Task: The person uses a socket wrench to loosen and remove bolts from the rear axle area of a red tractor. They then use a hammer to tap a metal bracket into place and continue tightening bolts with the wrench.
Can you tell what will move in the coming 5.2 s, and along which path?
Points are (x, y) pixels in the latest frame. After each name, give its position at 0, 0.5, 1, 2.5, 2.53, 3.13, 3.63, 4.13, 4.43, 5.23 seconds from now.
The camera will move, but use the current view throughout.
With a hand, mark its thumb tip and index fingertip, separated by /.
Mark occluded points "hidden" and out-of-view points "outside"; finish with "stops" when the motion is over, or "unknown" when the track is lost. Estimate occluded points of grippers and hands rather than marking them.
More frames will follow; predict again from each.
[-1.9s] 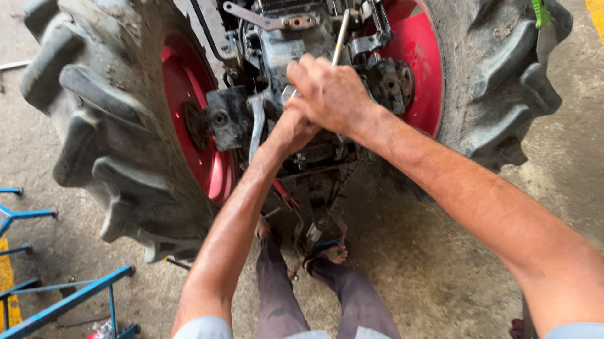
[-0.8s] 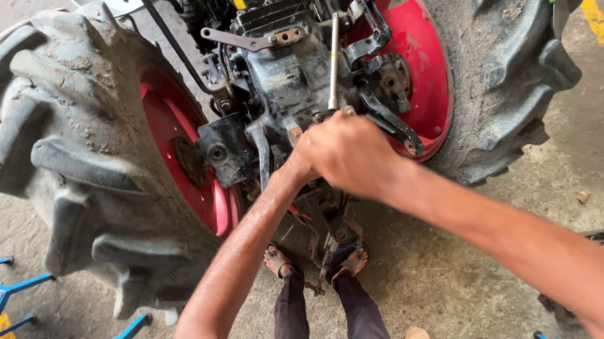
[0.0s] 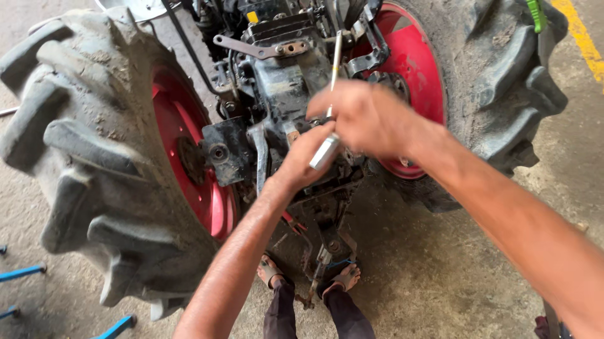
L-shaped chrome socket wrench: (326, 151) (343, 129) (348, 135) (321, 174) (322, 172) (336, 146) (346, 125) (344, 118) (337, 116) (321, 109)
left hand: (341, 144)/(339, 132) (339, 138)/(335, 133) (349, 146)/(345, 139) (353, 137)/(350, 121) (352, 135)/(350, 120) (338, 122)/(345, 115) (353, 115)/(357, 108) (343, 111)/(350, 98) (356, 129)/(358, 118) (342, 153)/(341, 147)
right hand: (329, 114)/(312, 108) (350, 128)/(362, 130) (351, 112)/(364, 118) (289, 158)/(300, 148) (284, 146)/(294, 139) (302, 145)/(294, 139) (341, 124)/(328, 118) (351, 114)/(332, 103) (297, 130)/(287, 129) (303, 112)/(302, 108)

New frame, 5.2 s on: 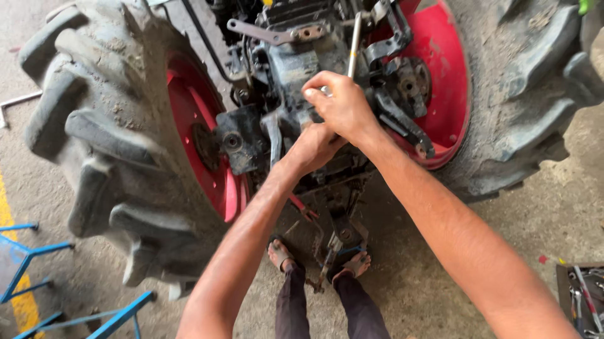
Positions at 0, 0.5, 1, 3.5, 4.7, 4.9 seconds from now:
L-shaped chrome socket wrench: (327, 92) (319, 115) (319, 107) hidden (320, 121) hidden
left hand: (348, 138)/(347, 132) (353, 144)/(345, 138) (349, 145)/(349, 129) (334, 144)/(317, 120) (326, 128)/(328, 123) (320, 112)/(316, 104)
right hand: (307, 94)/(306, 91) (304, 112)/(301, 113) (305, 115)/(301, 115) (282, 121)/(287, 103) (309, 72)/(311, 68) (288, 114)/(287, 98)

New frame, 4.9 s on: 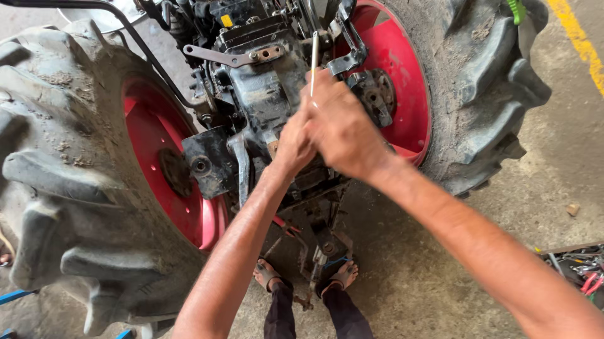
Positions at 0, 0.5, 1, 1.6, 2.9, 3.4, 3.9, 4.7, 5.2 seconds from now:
L-shaped chrome socket wrench: hidden hidden hidden (318, 142) (280, 98) (312, 106) (312, 102) (316, 107) (314, 109)
steel extension bar with yellow band: (314, 69) (314, 69) (314, 69) (314, 69) (303, 49) (368, 25) (384, 62) (375, 40) (365, 40)
left hand: (327, 115)/(322, 107) (339, 122)/(334, 106) (348, 140)/(345, 123) (328, 142)/(324, 132) (297, 93)/(304, 103) (317, 96)/(320, 133) (307, 92)/(318, 125) (307, 93)/(320, 131) (304, 94)/(318, 132)
right hand: (301, 120)/(298, 103) (289, 135)/(289, 102) (288, 130)/(285, 100) (310, 103)/(296, 98) (311, 52)/(299, 50) (347, 33)/(350, 34) (340, 84)/(332, 76) (346, 85)/(340, 89) (334, 87)/(331, 91)

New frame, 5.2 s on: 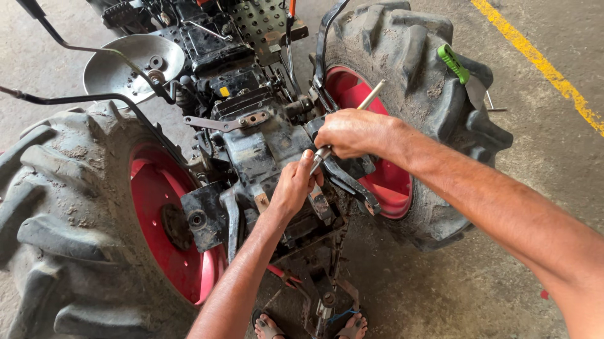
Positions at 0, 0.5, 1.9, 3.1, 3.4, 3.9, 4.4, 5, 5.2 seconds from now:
L-shaped chrome socket wrench: (314, 165) (313, 162) (338, 178) (335, 198) (336, 204) (344, 196) (325, 175) (309, 172) (309, 171)
steel extension bar with yellow band: (354, 117) (352, 112) (390, 156) (401, 212) (404, 219) (413, 194) (394, 148) (356, 126) (358, 128)
left hand: (305, 152)/(318, 184) (307, 153)/(318, 186) (350, 165)/(330, 180) (324, 162)/(330, 184) (327, 166)/(329, 187) (349, 176)/(350, 184) (321, 155)/(327, 167) (297, 155)/(307, 164) (298, 154)/(307, 164)
right hand: (333, 148)/(330, 150) (333, 148)/(325, 151) (400, 146)/(410, 150) (376, 213)/(401, 208) (376, 219)/(404, 214) (390, 203)/(395, 193) (371, 171)/(377, 154) (345, 151)/(348, 134) (347, 151)/(349, 133)

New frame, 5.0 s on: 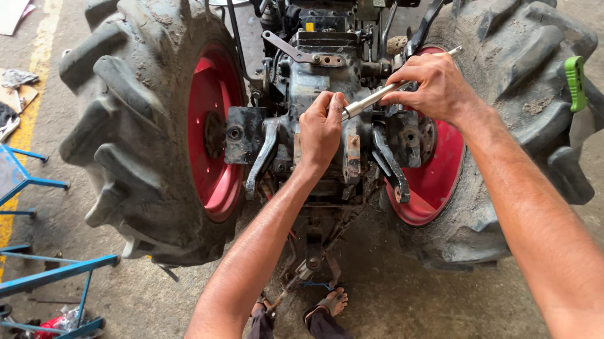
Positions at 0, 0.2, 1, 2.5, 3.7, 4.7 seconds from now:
L-shaped chrome socket wrench: (343, 115) (343, 113) (346, 113) (342, 137) (333, 111) (345, 105)
steel extension bar with yellow band: (402, 83) (404, 84) (407, 84) (396, 186) (415, 86) (409, 98)
left hand: (338, 94)/(343, 108) (339, 93)/(344, 107) (340, 93)/(344, 105) (340, 101)/(347, 122) (326, 87)/(332, 106) (329, 69)/(334, 77)
right hand: (383, 105)/(391, 90) (385, 104)/(392, 89) (389, 105)/(396, 91) (394, 196)/(415, 212) (394, 102)/(395, 89) (397, 106)/(422, 101)

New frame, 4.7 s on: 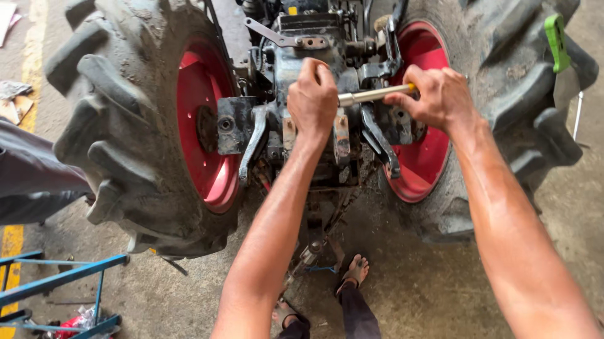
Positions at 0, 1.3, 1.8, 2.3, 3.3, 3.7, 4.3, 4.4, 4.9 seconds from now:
L-shaped chrome socket wrench: (336, 101) (326, 98) (329, 103) (342, 82) (346, 86) (357, 77) (359, 82) (355, 85) (378, 66)
steel extension bar with yellow band: (400, 90) (391, 95) (400, 97) (430, 60) (415, 60) (419, 54) (419, 66) (413, 64) (446, 59)
left hand: (317, 65)/(323, 73) (310, 60)/(316, 65) (323, 64)/(330, 75) (339, 56)/(349, 76) (332, 71)/(342, 81) (349, 56)/(346, 75) (358, 63)/(350, 78) (347, 68)/(350, 81) (378, 38)/(383, 52)
right hand: (388, 100)/(413, 92) (376, 103)/(410, 105) (382, 103)/(406, 104) (399, 79)/(416, 74) (407, 79)/(435, 67) (404, 72)/(434, 59) (403, 80)/(433, 58) (396, 85)/(421, 62) (440, 60)/(440, 65)

